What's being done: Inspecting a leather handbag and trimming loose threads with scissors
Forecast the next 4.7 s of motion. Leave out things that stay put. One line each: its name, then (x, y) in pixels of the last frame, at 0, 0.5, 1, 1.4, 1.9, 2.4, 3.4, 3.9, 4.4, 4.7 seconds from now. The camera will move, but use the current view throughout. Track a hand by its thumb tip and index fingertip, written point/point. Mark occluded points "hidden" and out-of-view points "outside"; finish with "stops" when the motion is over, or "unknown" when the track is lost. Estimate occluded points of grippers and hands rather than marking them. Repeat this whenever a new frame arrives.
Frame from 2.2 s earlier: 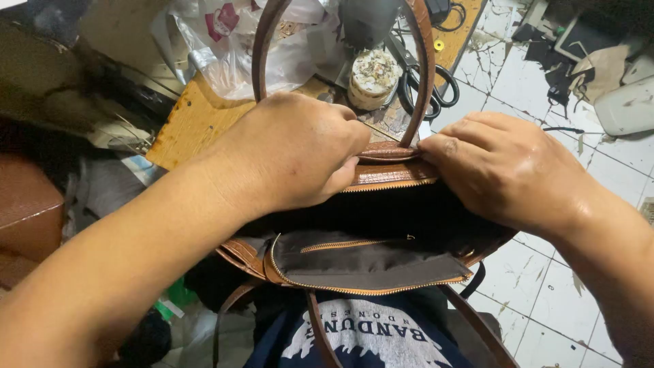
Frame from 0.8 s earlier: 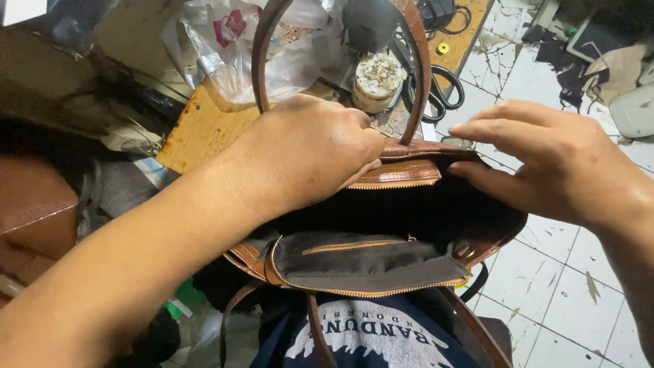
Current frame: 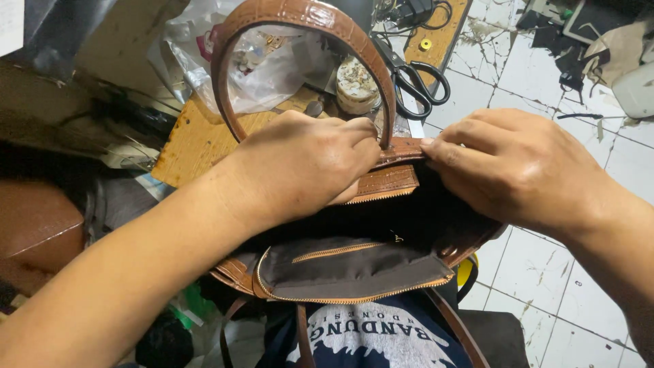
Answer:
brown leather handbag: (353, 225) (346, 224) (343, 221) (343, 222) (349, 218) (359, 221) (312, 222) (301, 220) stops
left hand: (353, 164)/(351, 163) (354, 170)/(351, 155) (358, 173)/(343, 157) (345, 159)/(345, 165) (362, 163)/(348, 158) (360, 158)/(356, 165) (211, 176)/(220, 157) (202, 194)/(214, 170) (202, 180)/(209, 176) (202, 177)/(206, 173)
right hand: (434, 155)/(434, 152) (388, 162)/(391, 159) (369, 162)/(374, 154) (377, 161)/(387, 160) (373, 165)/(378, 156) (431, 157)/(425, 151) (386, 178)/(364, 159) (361, 189)/(333, 150) (363, 182)/(337, 160) (351, 178)/(334, 149)

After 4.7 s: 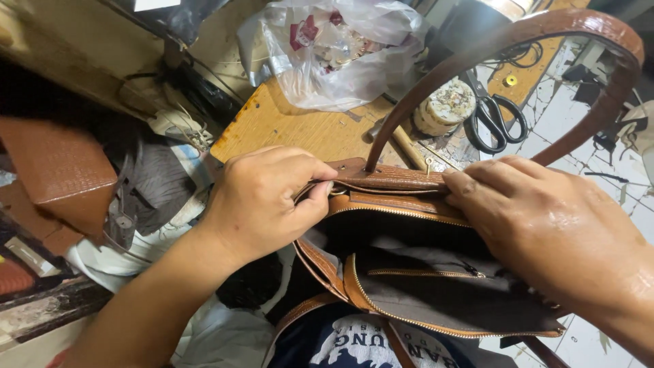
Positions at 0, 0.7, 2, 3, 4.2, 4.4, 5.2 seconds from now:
brown leather handbag: (419, 243) (419, 245) (415, 252) (419, 252) (446, 258) stops
left hand: (323, 181)/(330, 178) (345, 184)/(337, 180) (363, 188)/(343, 181) (378, 192)/(368, 182) (387, 172)/(380, 192) (396, 182)/(408, 182) (405, 177)/(410, 176)
right hand: (466, 212)/(451, 178) (445, 193)/(438, 178) (414, 190)/(430, 201) (410, 182)/(427, 201) (439, 186)/(468, 205) (450, 184)/(464, 201) (451, 191)/(461, 209)

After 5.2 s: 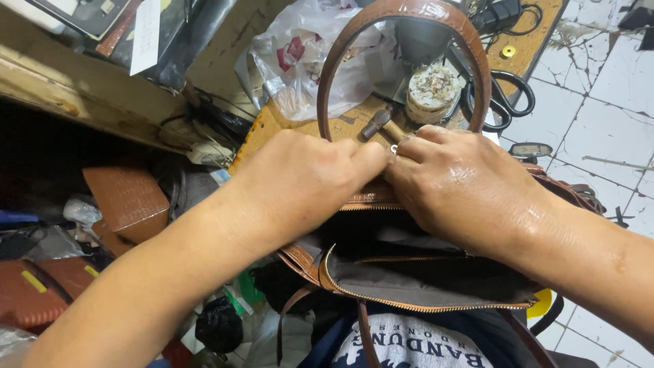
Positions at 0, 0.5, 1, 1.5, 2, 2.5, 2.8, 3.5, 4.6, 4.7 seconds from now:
brown leather handbag: (401, 237) (389, 232) (423, 228) (423, 229) (419, 232) (404, 239) (397, 241) (389, 237) (407, 234) (412, 232)
black-handled scissors: (485, 90) (485, 90) (485, 90) (477, 82) (562, 79) (562, 193) (441, 182) (426, 184) (636, 60) (651, 52)
left hand: (354, 165)/(353, 164) (298, 177)/(310, 169) (307, 182)/(308, 174) (302, 185)/(305, 176) (308, 178)/(305, 170) (306, 176)/(303, 171) (304, 182)/(304, 176) (305, 180)/(302, 176) (279, 195)/(288, 157) (277, 193)/(287, 170)
right hand: (402, 172)/(414, 188) (393, 172)/(408, 185) outside (499, 114)/(512, 109) (569, 110)/(588, 105) (589, 197)/(589, 153) (492, 193)/(497, 137) (474, 204)/(490, 158) unknown

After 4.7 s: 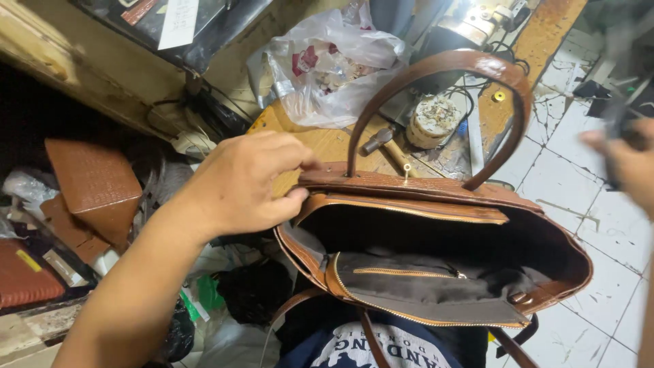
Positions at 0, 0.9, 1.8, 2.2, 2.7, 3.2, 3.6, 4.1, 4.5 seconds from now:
brown leather handbag: (429, 243) (424, 245) (440, 245) (436, 246) (428, 248) (420, 251) (419, 256) (415, 252) (413, 246)
black-handled scissors: (618, 118) (469, 112) (469, 122) stops
left hand: (299, 191)/(313, 170) (303, 187)/(313, 179) (447, 249)/(448, 199) (442, 204)/(434, 210) (472, 246)/(464, 220) (443, 206)/(426, 206) (435, 201)/(436, 207) (442, 195)/(437, 202) (412, 195)/(408, 198)
right hand: (582, 135)/(603, 128) (468, 143)/(475, 137) (534, 239)/(545, 204) (539, 224)/(541, 216) (541, 218)/(538, 198) (509, 217)/(500, 200) (492, 216)/(485, 200) (479, 214)/(474, 199) (467, 210)/(463, 190)

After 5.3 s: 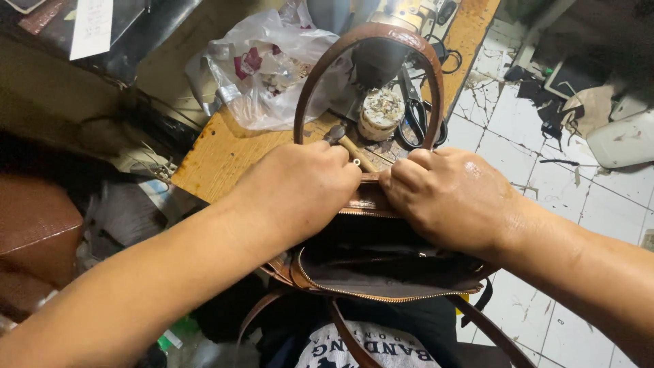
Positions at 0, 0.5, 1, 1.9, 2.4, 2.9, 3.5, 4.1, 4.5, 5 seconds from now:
brown leather handbag: (378, 235) (369, 238) (363, 241) (352, 241) (357, 243) (358, 238) (366, 237) (387, 232) (370, 225) (420, 241)
left hand: (342, 187)/(339, 190) (320, 192)/(318, 195) (292, 189)/(287, 197) (278, 188)/(271, 188) (283, 189)/(272, 187) (287, 188)/(275, 181) (292, 187)/(273, 184) (311, 181)/(314, 189) (345, 186)/(349, 180) (382, 190)/(381, 167)
right hand: (396, 190)/(391, 180) (390, 195)/(374, 172) (359, 194)/(346, 172) (317, 185)/(320, 177) (314, 188)/(325, 187) (334, 187)/(346, 183) (352, 189)/(368, 185) (568, 186)/(569, 174) (450, 268)/(455, 255) (516, 276)/(520, 217)

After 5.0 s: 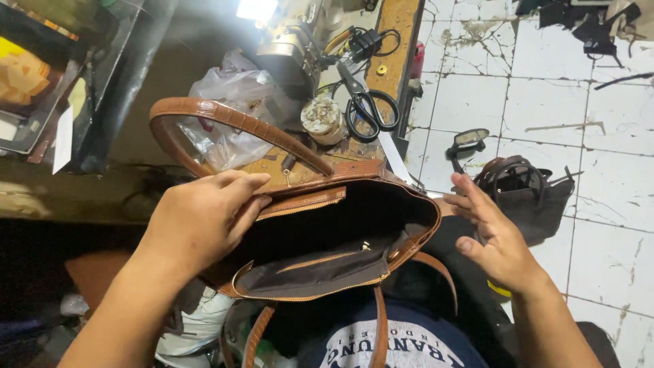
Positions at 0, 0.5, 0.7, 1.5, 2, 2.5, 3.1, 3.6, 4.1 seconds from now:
brown leather handbag: (322, 235) (328, 233) (324, 235) (328, 235) (313, 235) (276, 253) (243, 240) (233, 257) (230, 291)
left hand: (265, 201)/(262, 181) (329, 204)/(334, 177) (328, 198)/(334, 171) (361, 165)/(365, 165) (212, 294)/(197, 253) outside/(262, 306) (132, 292)/(158, 262) (141, 315)/(105, 317) (291, 349)/(270, 327)
right hand: (462, 244)/(464, 179) (441, 269)/(449, 202) (441, 262)/(445, 202) (421, 265)/(430, 232) (447, 236)/(436, 186) (252, 163)/(251, 152) (288, 156)/(306, 156) (313, 202)/(313, 185) (337, 308)/(306, 302)

